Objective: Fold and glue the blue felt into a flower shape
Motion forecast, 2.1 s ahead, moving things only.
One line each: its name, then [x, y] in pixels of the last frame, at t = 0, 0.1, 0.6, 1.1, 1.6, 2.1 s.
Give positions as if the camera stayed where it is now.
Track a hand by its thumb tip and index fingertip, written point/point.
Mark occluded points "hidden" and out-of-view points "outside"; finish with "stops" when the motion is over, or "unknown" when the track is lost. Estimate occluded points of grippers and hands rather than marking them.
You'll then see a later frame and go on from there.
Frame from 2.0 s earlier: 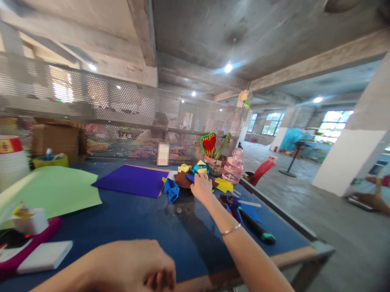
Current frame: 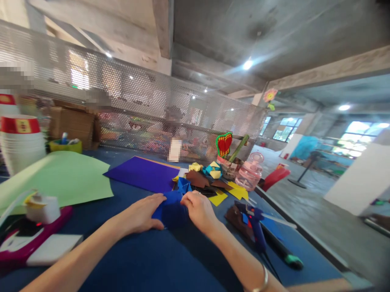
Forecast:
creased blue square sheet: [172, 208] [171, 208] [170, 208] [164, 206] [165, 201] [166, 200]
left hand: [163, 219]/[167, 201] [163, 219]/[166, 201] [163, 211]/[165, 196] [159, 191]/[156, 187] [162, 189]/[159, 185] [163, 187]/[160, 179]
right hand: [180, 201]/[182, 196] [181, 202]/[182, 197] [178, 207]/[180, 203] [165, 237]/[172, 200] [166, 212]/[173, 198] [170, 203]/[172, 190]

